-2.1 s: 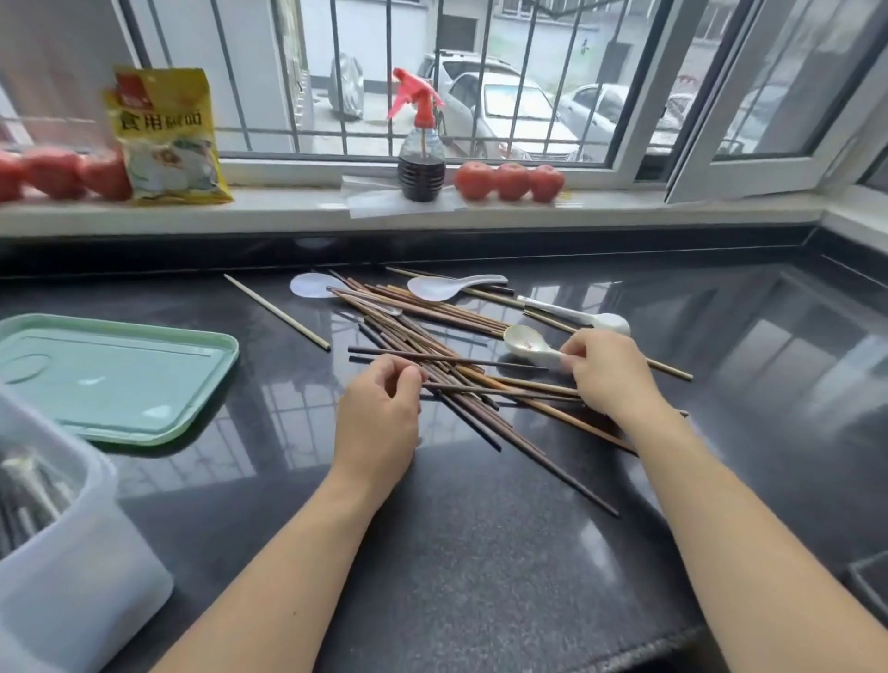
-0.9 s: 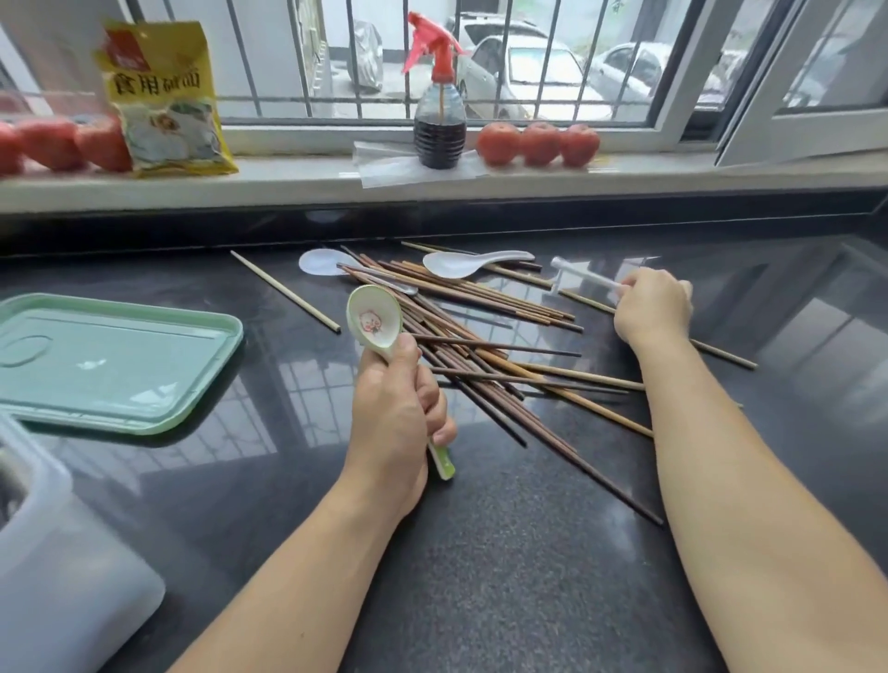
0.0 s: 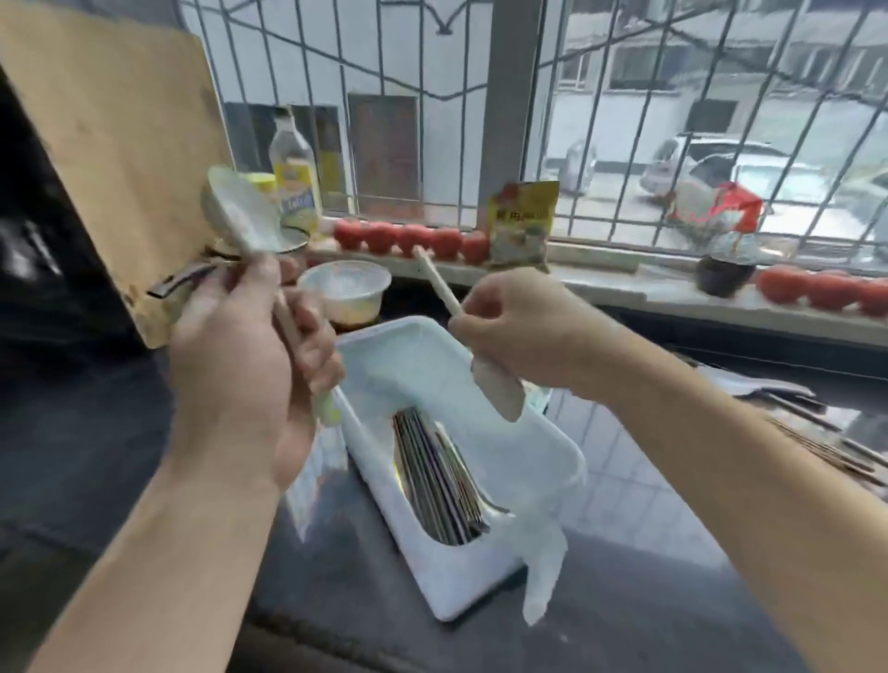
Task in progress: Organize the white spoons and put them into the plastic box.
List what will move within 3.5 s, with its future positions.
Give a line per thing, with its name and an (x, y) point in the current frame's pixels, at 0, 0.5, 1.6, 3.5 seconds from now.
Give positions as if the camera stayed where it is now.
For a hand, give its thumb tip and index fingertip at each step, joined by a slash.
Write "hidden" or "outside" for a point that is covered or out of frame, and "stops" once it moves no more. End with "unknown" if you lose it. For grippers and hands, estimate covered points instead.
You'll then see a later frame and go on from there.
white ceramic spoon with green handle tip: (257, 243) (293, 425) (432, 384) (417, 464)
white long-handled spoon: (469, 333) (473, 490) (465, 469) (465, 469)
left hand: (268, 252)/(290, 266) (294, 428)/(306, 434) (395, 361)/(406, 359) (335, 305)/(346, 334)
right hand: (452, 317)/(463, 338) (446, 431)/(417, 411) (406, 319)/(407, 357) (452, 357)/(423, 364)

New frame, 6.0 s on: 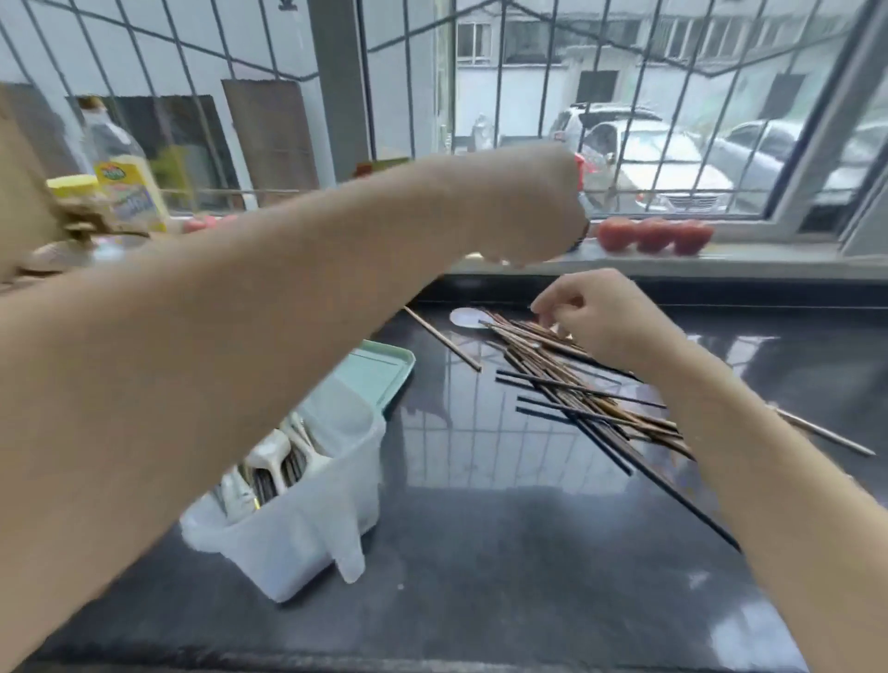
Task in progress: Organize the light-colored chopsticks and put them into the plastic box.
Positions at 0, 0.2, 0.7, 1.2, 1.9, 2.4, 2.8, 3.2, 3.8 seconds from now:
light wooden chopstick: hidden (738, 443) (731, 436) (539, 369) (507, 345) (502, 353) (419, 319) (418, 330) (474, 368)
light wooden chopstick: (812, 426) (812, 426) (812, 426) (812, 426) (754, 402) (532, 348) (428, 317) (425, 324) (480, 367)
light wooden chopstick: (444, 340) (444, 340) (444, 340) (444, 340) (444, 340) (444, 340) (444, 340) (450, 337) (489, 361)
left hand: (558, 225)/(562, 235) (666, 337)/(689, 323) (527, 416)/(554, 408) (573, 384)/(598, 390) (524, 385)/(542, 400) (523, 376)/(549, 371) (444, 356)/(462, 364) (445, 361)/(465, 364) (492, 374)/(512, 364)
right hand: (561, 312)/(529, 318) (723, 387)/(701, 394) (771, 451)/(768, 453) (594, 437)/(588, 433) (796, 414)/(791, 415) (544, 383)/(542, 383) (519, 362)/(508, 363) (484, 355)/(480, 358) (531, 418)/(527, 422)

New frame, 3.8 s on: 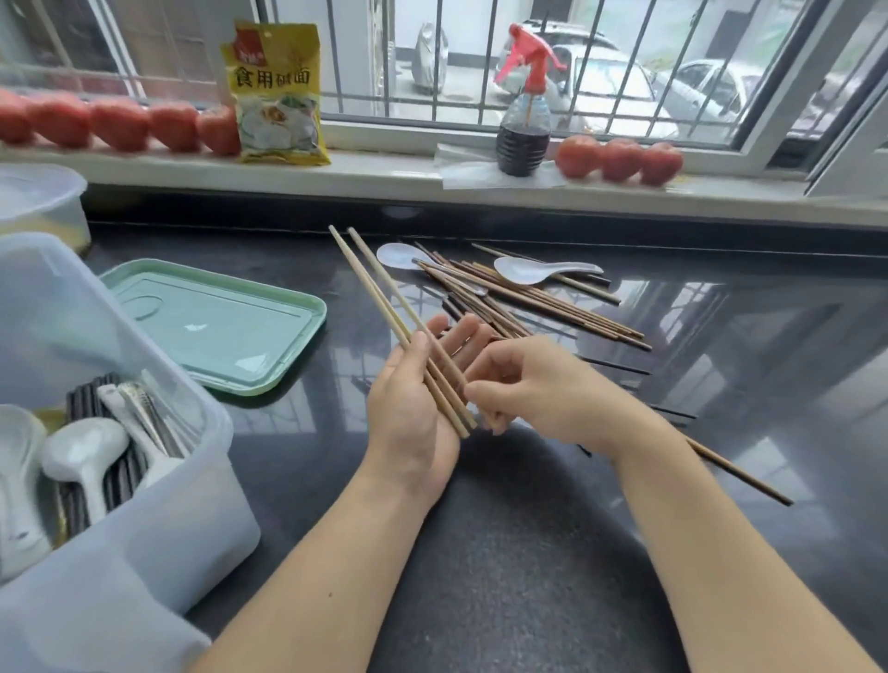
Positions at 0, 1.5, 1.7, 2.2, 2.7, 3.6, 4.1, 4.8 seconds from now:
light wooden chopstick: (394, 326) (405, 328) (389, 320) (337, 176) outside outside outside outside
light wooden chopstick: (400, 326) (412, 328) (395, 319) (338, 168) outside hidden hidden outside
light wooden chopstick: (413, 316) (416, 325) (400, 317) (351, 172) outside hidden hidden hidden
light wooden chopstick: (569, 282) (576, 257) (426, 306) (371, 170) outside outside outside outside
translucent plastic box: (108, 451) (108, 451) (108, 451) (108, 451) (109, 464) outside stops
left hand: (419, 333)/(447, 319) (431, 336)/(453, 329) (418, 330)/(432, 313) (388, 237)/(425, 230) outside outside outside outside
right hand: (470, 391)/(464, 396) (612, 285)/(616, 297) (459, 385)/(475, 389) (454, 243)/(428, 276) (125, 351)/(22, 310) outside outside outside

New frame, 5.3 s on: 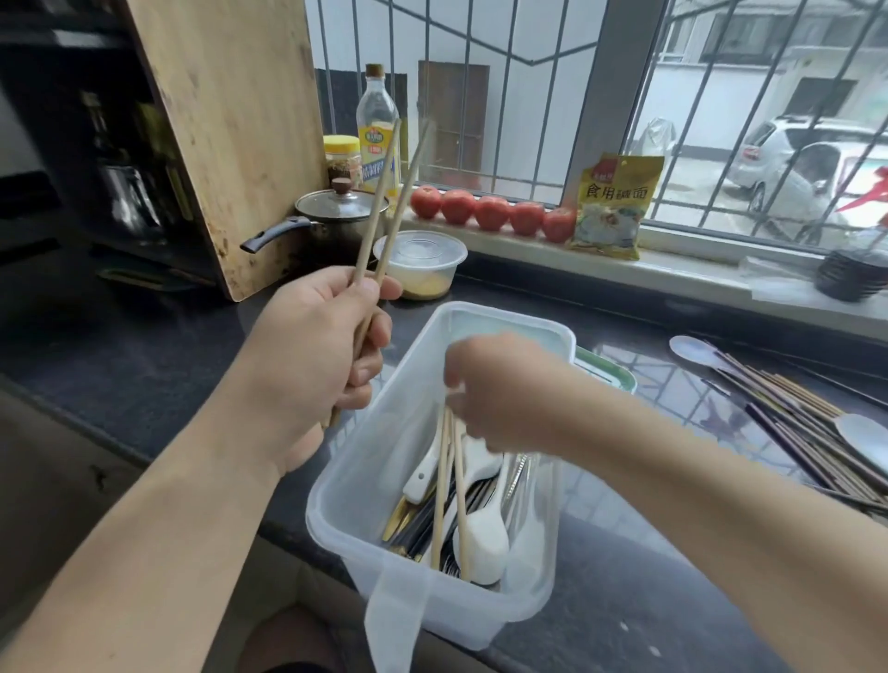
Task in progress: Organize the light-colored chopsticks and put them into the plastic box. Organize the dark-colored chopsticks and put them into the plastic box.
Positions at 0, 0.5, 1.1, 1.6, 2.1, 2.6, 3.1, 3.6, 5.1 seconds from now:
light wooden chopstick: (386, 257) (535, 242) (469, 511) (492, 513) (492, 513) (485, 517) (469, 465) (469, 465) hidden
light wooden chopstick: (365, 257) (418, 251) (373, 298) (501, 317) (460, 496) (462, 473) (462, 473) (462, 473) hidden
left hand: (364, 285)/(396, 294) (413, 298)/(444, 316) (381, 299)/(409, 284) (498, 323)/(512, 353) (414, 334)/(423, 349) (422, 331)/(433, 343) (411, 307)/(431, 323) outside (766, 466)/(771, 455)
right hand: (470, 389)/(469, 399) (527, 219)/(515, 253) (480, 422)/(487, 441) (487, 275)/(492, 320) (483, 440)/(495, 461) (471, 456)/(470, 454) (507, 347)/(504, 360) outside (771, 370)/(768, 377)

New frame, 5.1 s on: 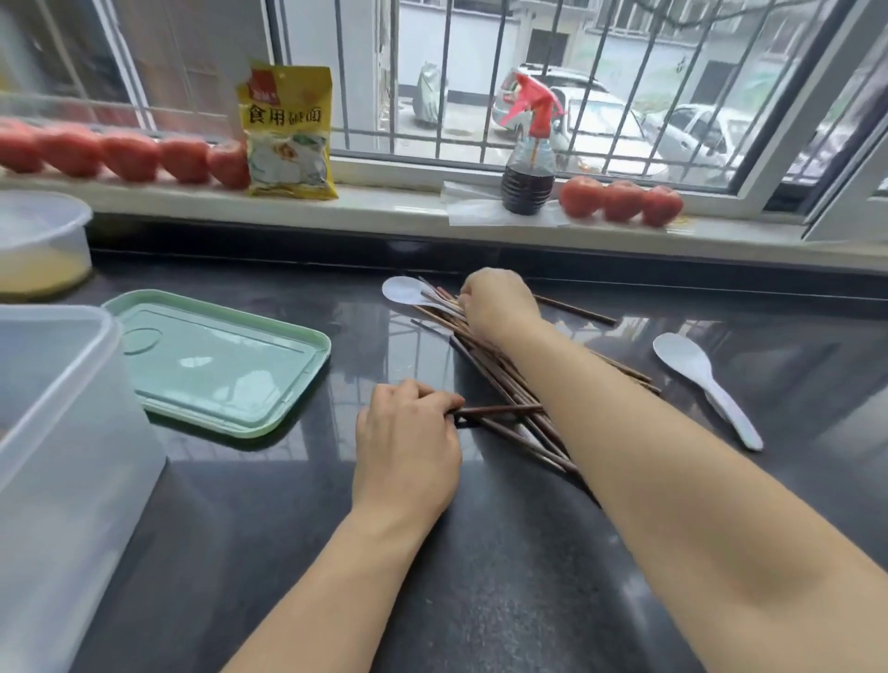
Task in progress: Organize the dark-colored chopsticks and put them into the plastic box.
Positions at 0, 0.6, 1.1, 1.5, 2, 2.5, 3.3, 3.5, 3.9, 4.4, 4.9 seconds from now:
white plastic soup spoon: (412, 291) (386, 303) (386, 255) (391, 273) (364, 325) (373, 307) (703, 369) (705, 382) stops
bunch of dark chopsticks: (506, 395) (506, 395) (506, 395) (506, 395) (506, 395) (506, 395) (404, 344) (346, 369) (412, 359) (426, 374) (359, 355)
left hand: (449, 404)/(458, 388) (449, 403)/(460, 386) (446, 403)/(458, 385) (446, 402)/(460, 383) (442, 405)/(459, 391) (441, 406)/(458, 390) (399, 369)/(412, 363) (392, 391)/(395, 374) (408, 370)/(444, 389) (418, 391)/(449, 391) (363, 382)/(389, 380)
right hand: (464, 296)/(467, 303) (418, 301)/(429, 302) (423, 276)/(423, 273) (432, 291)/(418, 278) (406, 327)/(402, 319) (394, 318)/(395, 290) (744, 379)/(722, 354) (547, 446)/(541, 434) (584, 400)/(575, 398) (486, 420)/(465, 384) (517, 428)/(515, 417)

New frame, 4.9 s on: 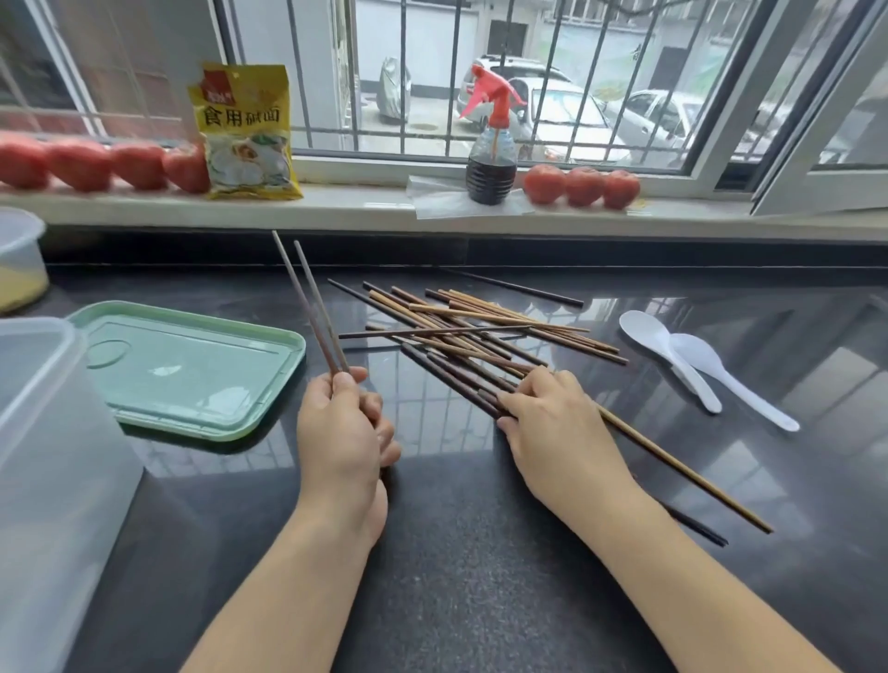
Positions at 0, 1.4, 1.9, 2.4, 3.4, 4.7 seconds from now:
bunch of dark chopsticks: (330, 347) (292, 342) (258, 346) (267, 336) (427, 376) (459, 310)
left hand: (340, 377)/(365, 373) (310, 373)/(337, 364) (285, 374)/(308, 360) (292, 360)/(317, 353) (423, 347)/(457, 374) (465, 380)/(473, 369)
right hand: (494, 411)/(492, 401) (512, 416)/(485, 401) (440, 417)/(435, 399) (519, 340)/(485, 328) (455, 316)/(445, 312) (387, 312)/(391, 287)

